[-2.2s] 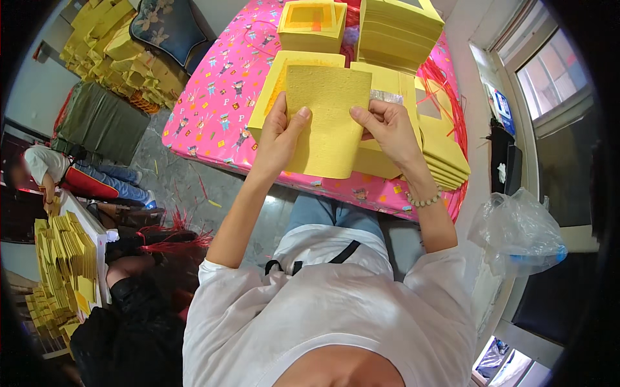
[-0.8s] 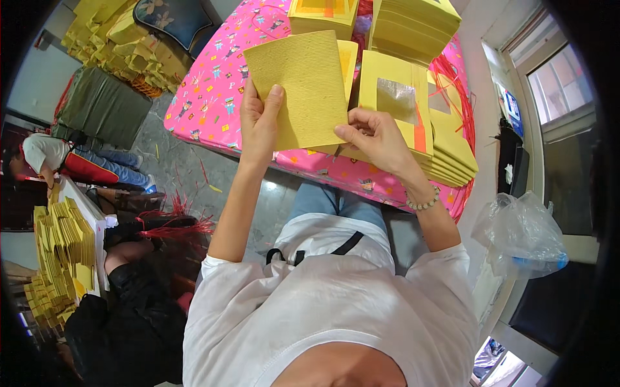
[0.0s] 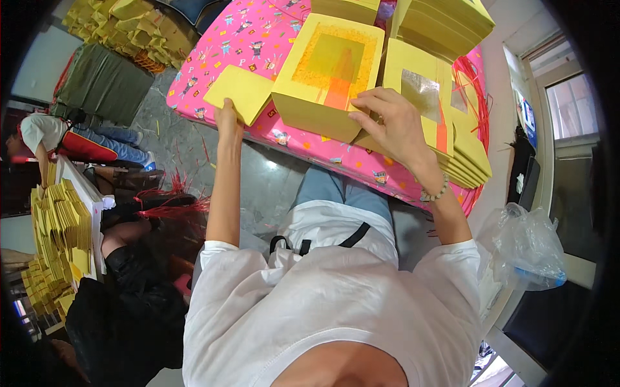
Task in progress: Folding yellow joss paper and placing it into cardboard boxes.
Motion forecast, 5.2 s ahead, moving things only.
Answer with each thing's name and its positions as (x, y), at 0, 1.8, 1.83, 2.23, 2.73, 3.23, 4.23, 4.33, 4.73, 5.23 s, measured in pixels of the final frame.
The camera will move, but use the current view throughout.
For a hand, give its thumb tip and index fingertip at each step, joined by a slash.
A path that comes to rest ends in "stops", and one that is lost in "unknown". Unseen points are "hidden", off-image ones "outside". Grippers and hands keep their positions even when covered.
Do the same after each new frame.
yellow joss paper bundle: (331, 61) (347, 49) (350, 51) (365, 48) (353, 50) (370, 62) (377, 72) (376, 72) (380, 73) (392, 88)
left hand: (227, 98)/(225, 91) (308, 74)/(318, 63) (307, 73)/(316, 62) (328, 71)/(336, 59) (330, 54)/(324, 32) (354, 45)/(354, 39) (361, 47)/(365, 48) (362, 48)/(364, 48) (364, 52)/(368, 51) (373, 77)/(376, 58)
right hand: (357, 115)/(361, 103) (365, 84)/(396, 48) (365, 85)/(395, 47) (361, 88)/(380, 36) (355, 79)/(366, 38) (385, 68)/(378, 54) unknown

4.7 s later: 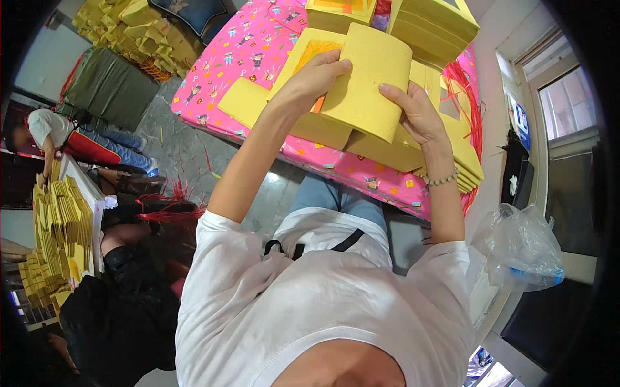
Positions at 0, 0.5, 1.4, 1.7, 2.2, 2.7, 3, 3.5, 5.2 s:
yellow joss paper bundle: (369, 82) (384, 86) (384, 108) (382, 110) (372, 108) (355, 93) (353, 101) (281, 100) (248, 101)
left hand: (353, 62)/(357, 61) (359, 84)/(362, 67) (348, 92)/(351, 76) (343, 92)/(347, 77) (335, 90)/(337, 76) (316, 82)/(318, 70) (317, 93)/(319, 78) (260, 93)/(262, 78) (244, 101)/(235, 103)
right hand: (383, 86)/(374, 78) (384, 101)/(383, 83) (402, 80)/(393, 79) (385, 100)/(380, 98) (371, 121)/(368, 119) (365, 140)/(363, 133) (370, 125)/(367, 123) (364, 102)/(362, 93) (353, 125)/(356, 105)

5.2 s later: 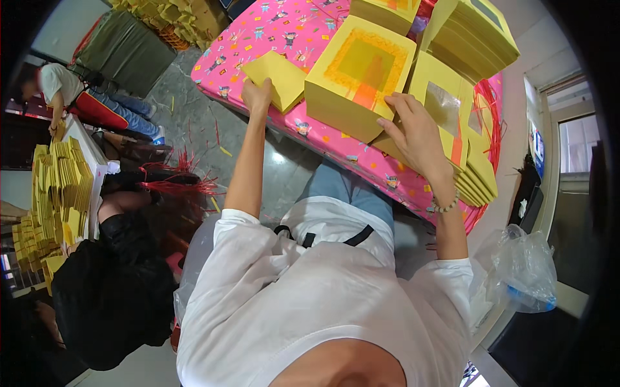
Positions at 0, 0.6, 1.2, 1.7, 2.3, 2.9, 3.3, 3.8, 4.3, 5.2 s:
yellow joss paper bundle: (364, 66) (364, 66) (369, 66) (369, 64) (376, 59) (387, 59) (395, 63) (403, 60) (410, 74) (420, 82)
left hand: (268, 78)/(258, 79) (264, 78)/(238, 72) (338, 96)/(336, 85) (340, 92)/(334, 84) (350, 94)/(344, 77) (347, 67)/(354, 56) (370, 62)/(366, 32) (385, 60)/(382, 41) (400, 51)/(399, 52) (398, 72)/(399, 59)
right hand: (386, 120)/(393, 101) (384, 118)/(392, 106) (386, 110)/(387, 111) (386, 107)/(389, 108) (393, 94)/(394, 93) (396, 83)/(419, 52) (386, 92)/(397, 59) (401, 79)/(410, 54) (423, 80)/(413, 70) (414, 100)/(423, 73)

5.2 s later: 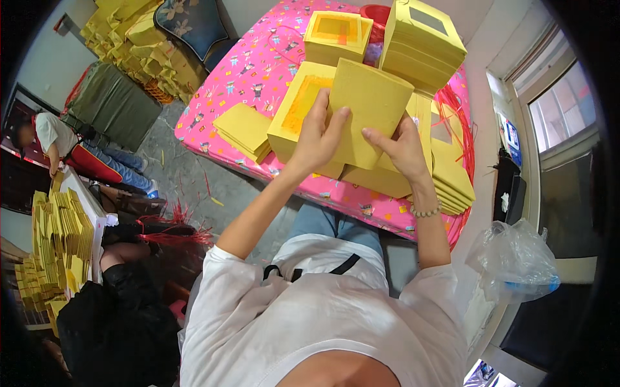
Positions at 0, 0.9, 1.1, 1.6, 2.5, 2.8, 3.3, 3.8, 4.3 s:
yellow joss paper bundle: (367, 113) (372, 124) (372, 123) (364, 133) (356, 139) (357, 136) (352, 130) (339, 119) (305, 107)
left hand: (346, 109)/(346, 95) (351, 122)/(352, 104) (350, 123)/(351, 104) (343, 119)/(346, 104) (338, 124)/(341, 110) (339, 121)/(342, 108) (335, 115)/(336, 99) (317, 106)/(320, 95) (285, 100)/(284, 86)
right hand: (365, 131)/(372, 103) (375, 134)/(377, 115) (374, 132)/(376, 115) (385, 107)/(377, 102) (379, 130)/(373, 133) (373, 138)/(369, 140) (365, 143)/(362, 145) (356, 153)/(351, 148) (346, 144)/(345, 143)

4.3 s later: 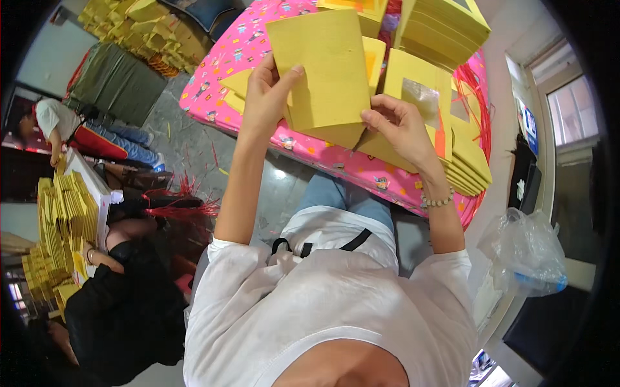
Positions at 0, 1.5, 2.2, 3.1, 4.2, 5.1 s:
yellow joss paper bundle: (322, 71) (259, 96) (258, 96) (252, 93) stops
yellow joss paper bundle: hidden (331, 73) (331, 73) (338, 72) (341, 62) (365, 65)
left hand: (298, 64)/(297, 50) (253, 101)/(249, 99) (256, 101)/(240, 101) (323, 110)/(320, 101) (323, 95)/(327, 82) (336, 68)/(322, 40)
right hand: (364, 113)/(363, 112) (352, 118)/(355, 106) (353, 120)/(356, 103) (356, 112)/(360, 111) (358, 96)/(366, 86) (365, 99)/(373, 65)

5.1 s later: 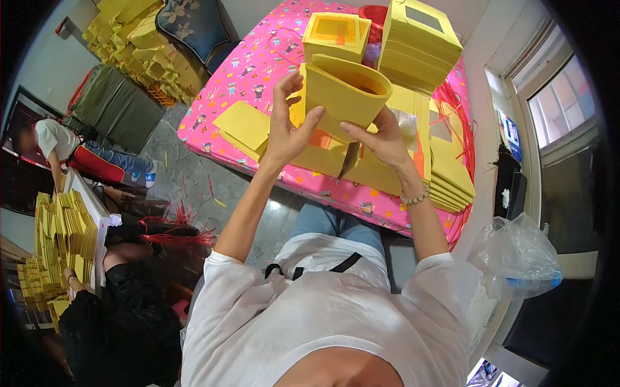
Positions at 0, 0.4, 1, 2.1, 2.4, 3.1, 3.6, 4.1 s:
yellow joss paper bundle: (344, 97) (342, 97) (359, 105) (370, 153) (371, 164) (359, 169) (337, 151) (311, 144)
left hand: (317, 102)/(304, 77) (330, 100)/(325, 80) (350, 95)/(349, 89) (355, 154)/(353, 135) (355, 162)/(355, 143) (342, 161)/(341, 140) (318, 148)/(318, 132) (290, 145)/(289, 133)
right hand: (344, 129)/(351, 97) (347, 119)/(353, 91) (367, 113)/(364, 101) (376, 154)/(374, 142) (392, 148)/(385, 142) (382, 162)/(375, 153) (353, 166)/(348, 158) (337, 176)/(334, 172)

